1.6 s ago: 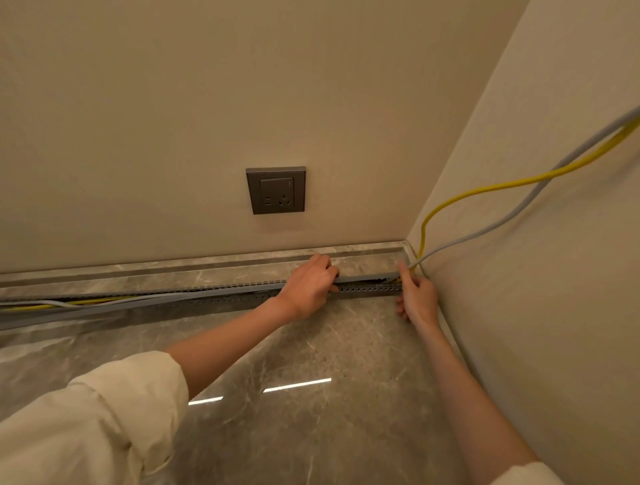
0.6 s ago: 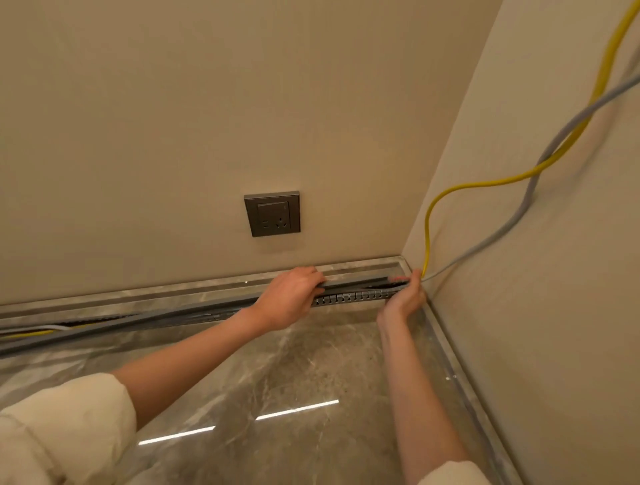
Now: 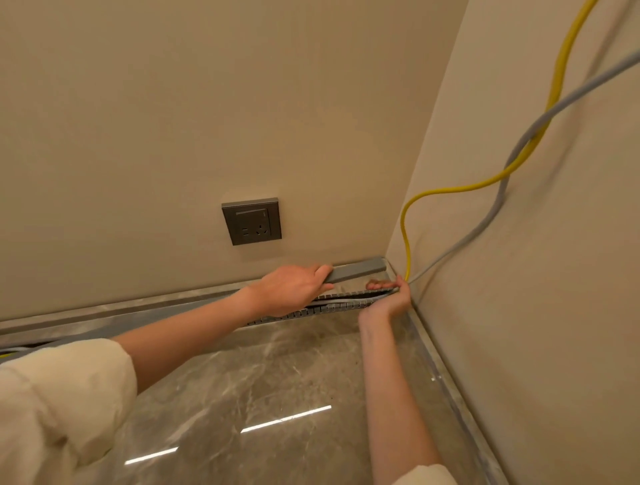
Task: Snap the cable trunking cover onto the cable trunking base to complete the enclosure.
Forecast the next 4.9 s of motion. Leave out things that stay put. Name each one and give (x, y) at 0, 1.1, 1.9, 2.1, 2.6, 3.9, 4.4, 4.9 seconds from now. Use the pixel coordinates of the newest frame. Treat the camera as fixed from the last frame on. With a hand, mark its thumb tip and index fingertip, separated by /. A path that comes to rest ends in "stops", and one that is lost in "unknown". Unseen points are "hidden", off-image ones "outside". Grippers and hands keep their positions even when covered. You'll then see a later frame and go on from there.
grey cable trunking cover: (190, 307) (199, 293) (205, 298) (204, 299) (200, 299) (194, 297) (189, 302) (187, 301)
grey slotted cable trunking base: (290, 315) (317, 303) (342, 298) (341, 297) (341, 292) (184, 307) stops
right hand: (394, 277)/(390, 286) (392, 265)/(378, 262) (393, 262)/(384, 273) (394, 259)/(383, 271) (410, 252)/(389, 269) (366, 254)/(375, 270) (366, 256)/(375, 273) (362, 262)/(373, 272)

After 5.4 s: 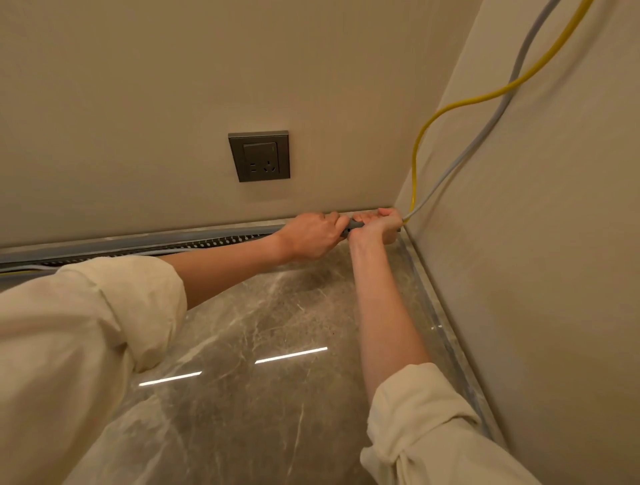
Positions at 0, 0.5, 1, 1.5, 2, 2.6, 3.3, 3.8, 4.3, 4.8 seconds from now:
grey cable trunking cover: (195, 235) (174, 245) (129, 249) (139, 251) (142, 257) (124, 258) (130, 258) (61, 259) (66, 265) (47, 284)
grey slotted cable trunking base: (195, 245) (164, 259) (120, 267) (136, 266) (143, 270) (127, 271) (142, 270) (59, 272) (85, 281) outside
left hand: (345, 232)/(338, 222) (306, 248)/(294, 234) (227, 255)/(211, 242) (233, 250)/(221, 237) (232, 259)/(220, 245) (64, 275)/(62, 254) (59, 275)/(63, 256) outside outside outside
right hand: (371, 212)/(383, 222) (377, 219)/(379, 225) (371, 217)/(369, 217) (310, 236)/(332, 220) (248, 252)/(244, 237) (248, 252)/(244, 237) (79, 272)/(80, 251) (77, 266)/(84, 255) outside outside

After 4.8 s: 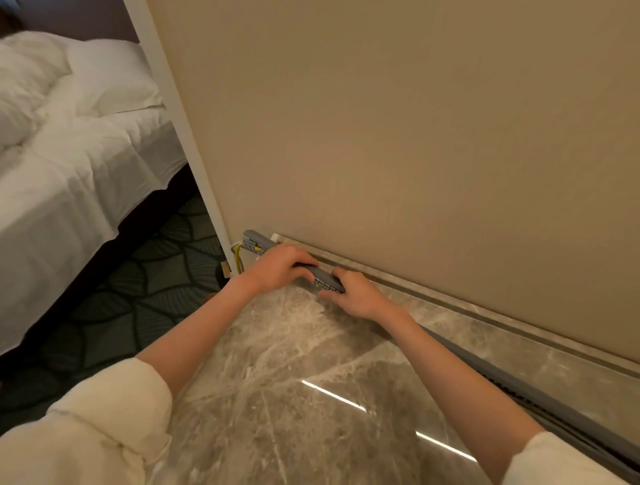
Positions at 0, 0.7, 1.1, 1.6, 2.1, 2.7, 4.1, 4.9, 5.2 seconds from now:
grey cable trunking cover: (445, 345) (333, 286) (324, 285) (299, 269) (297, 270) (379, 319) (381, 309) (327, 293) (358, 307)
grey slotted cable trunking base: (328, 286) (321, 287) (319, 290) (295, 275) (294, 277) (377, 330) (380, 321) (322, 301) (352, 315)
left hand: (316, 276)/(318, 268) (266, 258)/(266, 256) (276, 261)/(265, 259) (280, 261)/(267, 257) (276, 261)/(267, 261) (262, 253)/(251, 256) (259, 253)/(256, 257) (260, 250)/(257, 261) (277, 270)/(281, 278)
right hand: (319, 292)/(331, 288) (323, 296)/(331, 301) (323, 311)/(329, 298) (303, 292)/(309, 280) (310, 289)/(309, 276) (308, 285)/(299, 264) (285, 253)/(284, 264) (325, 318)/(340, 308) (356, 326)/(367, 314)

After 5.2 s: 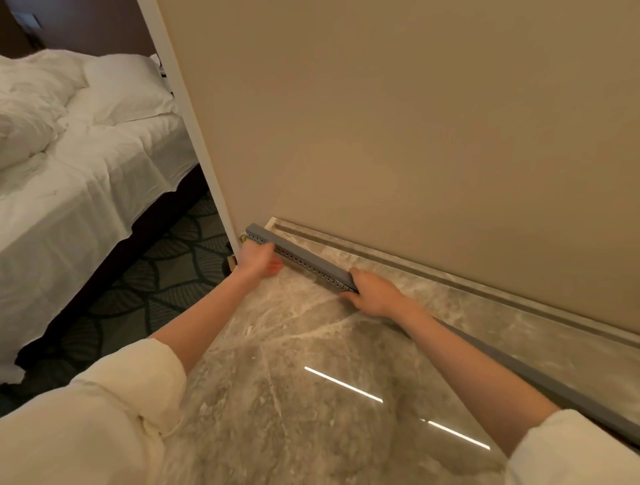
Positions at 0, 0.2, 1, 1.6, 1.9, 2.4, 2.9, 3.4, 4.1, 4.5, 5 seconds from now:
grey cable trunking cover: (343, 276) (425, 323) (451, 334) (482, 298) (484, 291) (474, 289) (482, 291) (484, 293) (456, 296) (492, 312) (493, 302)
grey slotted cable trunking base: (338, 283) (425, 335) (444, 344) (484, 286) (486, 281) (475, 281) (484, 281) (486, 282) (459, 286) (495, 302) (496, 291)
left hand: (272, 246)/(276, 253) (295, 272)/(301, 251) (403, 321)/(405, 304) (392, 270)/(402, 263) (394, 272)/(401, 260) (414, 275)/(413, 255) (416, 275)/(415, 258) (436, 293)/(436, 267) (520, 329)/(526, 305) (559, 343)/(563, 327) (548, 327)/(550, 309)
right hand: (341, 292)/(352, 282) (343, 292)/(350, 277) (456, 355)/(474, 344) (538, 320)/(526, 311) (534, 301)/(523, 303) (516, 311)/(525, 302) (601, 355)/(585, 324) (591, 348)/(585, 321) outside outside outside

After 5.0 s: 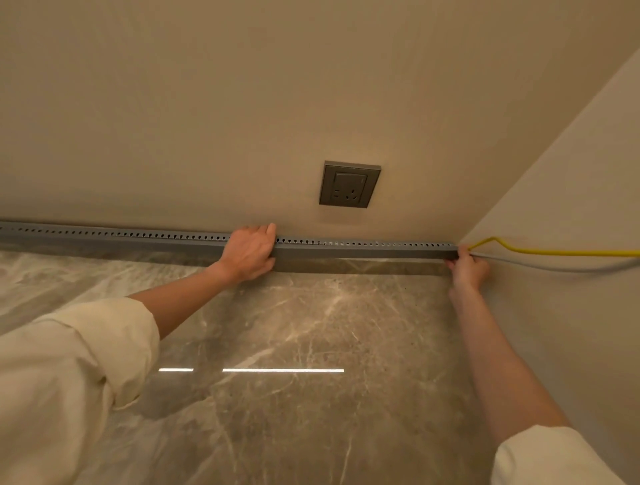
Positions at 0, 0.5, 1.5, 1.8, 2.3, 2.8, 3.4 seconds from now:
grey cable trunking cover: (210, 248) (206, 250) (218, 244) (208, 248) (230, 250) (235, 245) (232, 241)
grey slotted cable trunking base: (210, 237) (206, 240) (218, 236) (207, 238) (229, 240) (235, 235) (231, 231)
left hand: (268, 256)/(265, 241) (260, 260)/(258, 244) (274, 243)/(281, 240) (276, 258)/(267, 238) (227, 252)/(220, 241) (226, 247)/(223, 234) (231, 244)/(213, 232)
right hand: (458, 246)/(453, 250) (464, 242)/(450, 244) (374, 238)/(376, 247) (371, 241)/(371, 244) (347, 253)/(381, 241) (339, 246)/(345, 238) (340, 244)/(348, 236)

